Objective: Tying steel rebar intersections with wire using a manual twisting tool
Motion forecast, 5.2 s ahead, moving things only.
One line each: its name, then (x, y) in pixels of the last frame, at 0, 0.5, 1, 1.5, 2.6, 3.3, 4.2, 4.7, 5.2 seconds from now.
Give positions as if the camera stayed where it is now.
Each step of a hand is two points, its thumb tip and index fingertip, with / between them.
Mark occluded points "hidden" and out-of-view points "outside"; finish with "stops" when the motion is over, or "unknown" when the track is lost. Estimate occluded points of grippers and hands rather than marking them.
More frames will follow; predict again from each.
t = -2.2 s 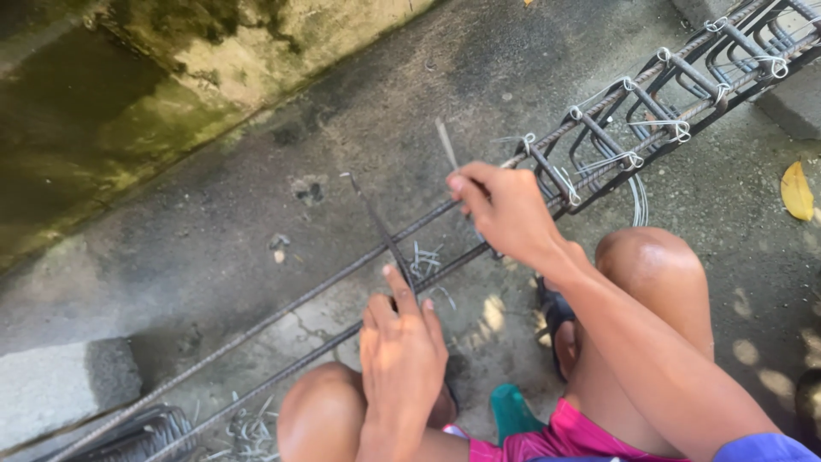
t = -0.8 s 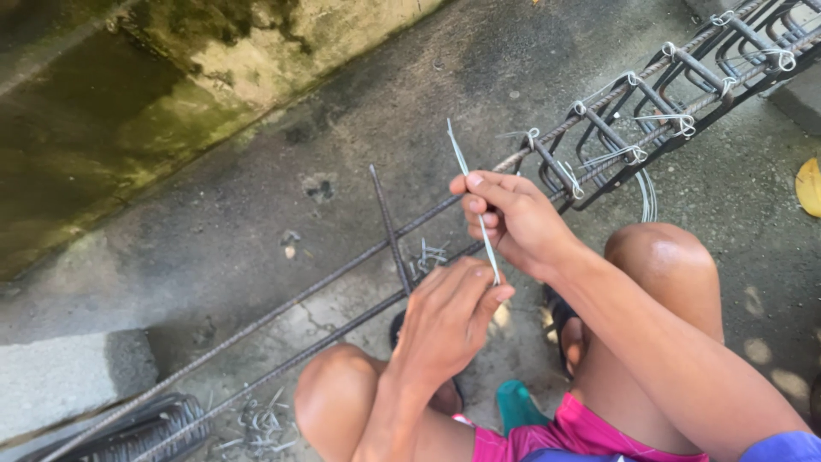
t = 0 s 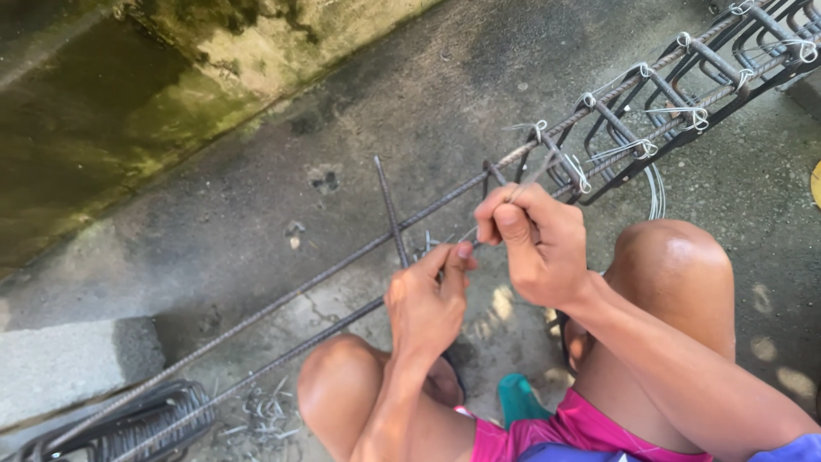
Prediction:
folded silver tie wire: (511, 200) (522, 160) (518, 162) (438, 266) (459, 289) (439, 311) (505, 189) (495, 195) (497, 152)
left hand: (462, 250)/(474, 271) (476, 270)/(496, 262) (473, 265)/(496, 270) (421, 245)/(438, 244) (416, 243)/(429, 233) (404, 242)/(416, 239) (414, 258)/(401, 212) (414, 242)/(439, 240) (423, 260)/(393, 260)
right hand: (497, 203)/(478, 217) (524, 149)/(498, 161) (519, 162)/(490, 174) (461, 278)/(440, 280) (488, 328)/(443, 307) (443, 340)/(436, 333) (511, 187)/(492, 195) (485, 195)/(470, 203) (496, 132)/(493, 144)

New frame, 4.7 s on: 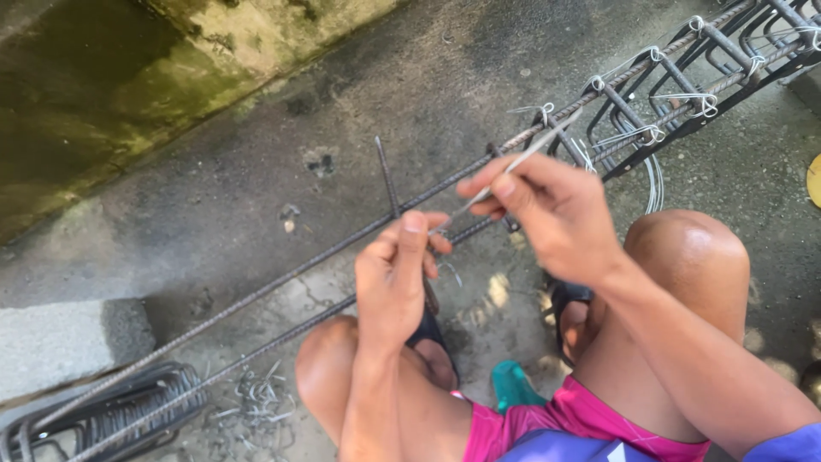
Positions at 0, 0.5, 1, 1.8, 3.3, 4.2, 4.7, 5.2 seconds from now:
folded silver tie wire: (503, 173) (504, 132) (514, 100) (474, 93) (474, 200) (489, 147) (495, 142) (496, 146)
hooked rebar twisting tool: (395, 208) (401, 225) (391, 218) (386, 192) (392, 207) (374, 221) (375, 222) (403, 229)
left hand: (416, 220)/(441, 220) (422, 242)/(392, 241) (406, 228)/(397, 221) (399, 226)/(398, 216) (472, 223)/(438, 216) (427, 225)/(419, 222) (413, 221)/(423, 208) (436, 232)/(452, 224)
right hand: (493, 173)/(476, 180) (505, 110)/(500, 123) (511, 93)/(511, 111) (471, 93)/(472, 107) (478, 196)/(478, 189) (479, 163)/(486, 121) (475, 152)/(496, 134) (484, 168)/(502, 141)

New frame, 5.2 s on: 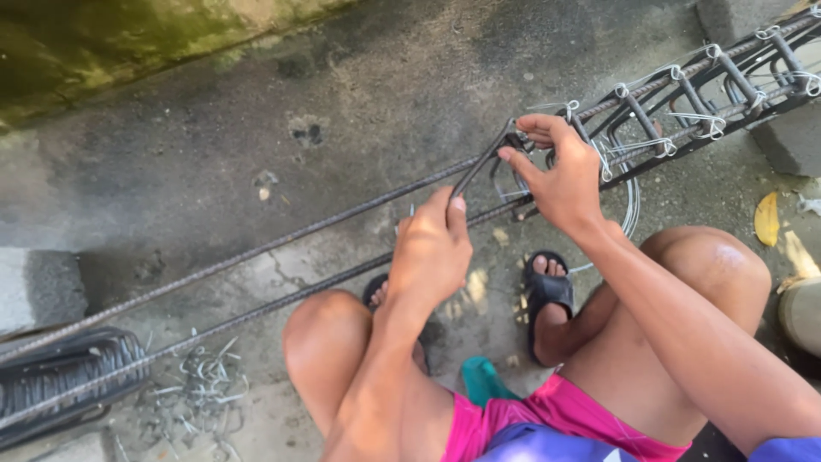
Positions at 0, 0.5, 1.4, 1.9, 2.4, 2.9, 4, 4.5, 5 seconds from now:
folded silver tie wire: (517, 132) (501, 129) (494, 137) (490, 139) (502, 100) (521, 86) (510, 89) stops
hooked rebar twisting tool: (463, 182) (462, 192) (411, 191) (410, 149) (419, 180) (427, 187) (371, 74) (357, 97) (361, 132)
left hand: (453, 208)/(465, 204) (460, 213)/(460, 202) (394, 221)/(398, 205) (406, 168)/(408, 152) (408, 207)/(411, 182) (415, 221)/(413, 199) (284, 29)/(300, 25) (272, 33)/(288, 70) (293, 50)/(316, 89)
right hand: (501, 153)/(524, 128) (494, 142)/(505, 126) (488, 150)/(507, 118) (485, 151)/(496, 128) (495, 118)/(495, 129) (513, 96)/(506, 122) (500, 103)/(495, 132) (488, 153)/(486, 117) (480, 145)/(498, 82)

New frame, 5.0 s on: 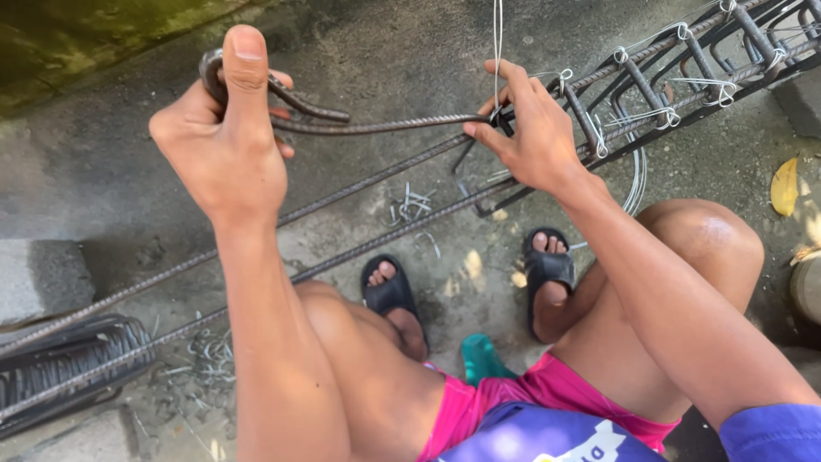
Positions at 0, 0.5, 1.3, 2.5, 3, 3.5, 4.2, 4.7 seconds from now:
folded silver tie wire: (496, 71) (490, 73) (466, 75) (465, 73) (481, 66) (476, 75) (486, 72) (480, 79)
hooked rebar twisting tool: (333, 128) (349, 140) (386, 149) (368, 83) (364, 158) (355, 166) (367, 172) (362, 153)
left hand: (246, 42)/(283, 82) (259, 56)/outside (315, 116)/(343, 29) (271, 76)/(284, 48) (193, 93)/(263, 88) (160, 83)/(271, 76) (188, 91)/(303, 113) (239, 106)/(287, 65)
right hand: (472, 132)/(489, 63) (471, 132)/(480, 67) (477, 129)/(473, 78) (483, 128)/(476, 82) (502, 120)/(491, 70) (504, 133)/(479, 85) (508, 130)/(491, 78) (503, 132)/(484, 86)

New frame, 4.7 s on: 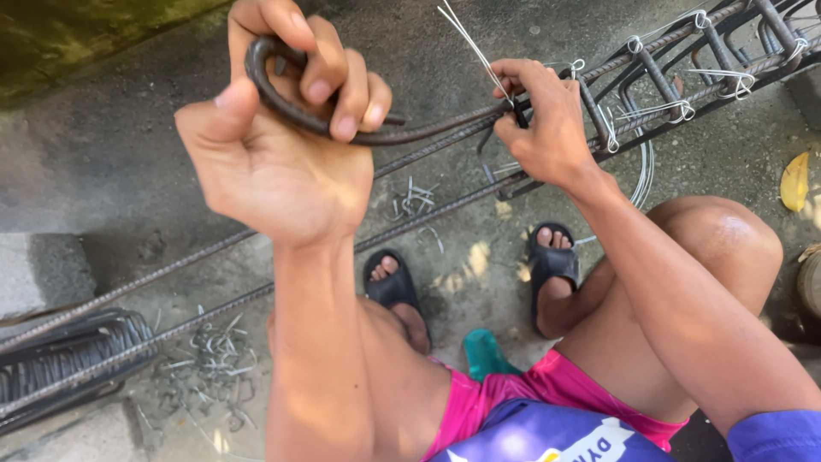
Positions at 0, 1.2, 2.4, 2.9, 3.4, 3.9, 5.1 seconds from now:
folded silver tie wire: (488, 67) (485, 69) hidden (463, 114) (468, 117) (472, 120) hidden
hooked rebar twisting tool: (366, 137) (384, 75) (371, 55) (372, 62) (376, 58) (389, 54) (351, 59)
left hand: (237, 87)/(286, 44) (315, 41)/outside (327, 28)/(309, 9) (310, 31)/(292, 16) (311, 24)/(295, 15) (316, 11)/(291, 5) (413, 99)/(393, 67)
right hand: (510, 122)/(491, 74) (509, 123)/(487, 71) (497, 116)/(481, 83) (491, 106)/(486, 114) (483, 99)/(494, 112) (490, 96)/(493, 103) (443, 137)/(449, 129)

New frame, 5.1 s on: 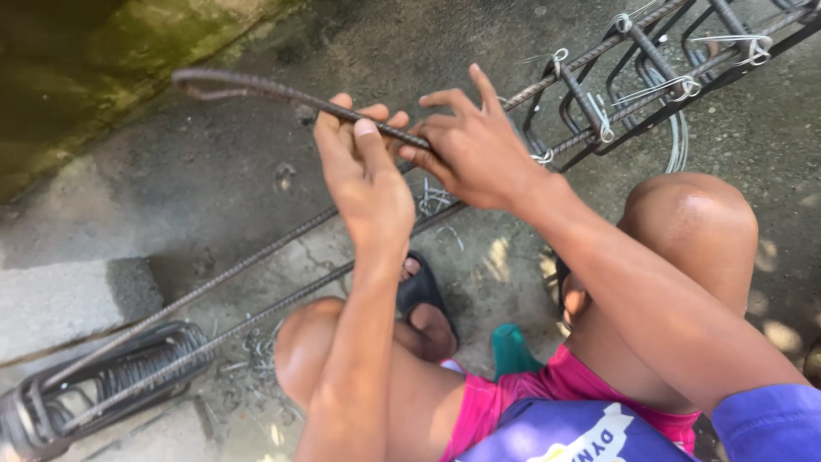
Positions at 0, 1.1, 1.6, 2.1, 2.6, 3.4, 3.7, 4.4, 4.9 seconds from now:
hooked rebar twisting tool: (308, 100) (141, 429) outside outside (19, 458) outside outside outside outside
left hand: (365, 131)/(345, 103) (205, 453)/(195, 431) outside outside outside/(64, 460) outside outside outside outside
right hand: (411, 156)/(422, 146) (401, 165)/(390, 138) (527, 97)/(524, 96) (358, 204)/(334, 175) (230, 323)/(175, 266) (235, 323)/(176, 267) (235, 324)/(178, 268) (238, 322)/(181, 266) (240, 319)/(185, 264)

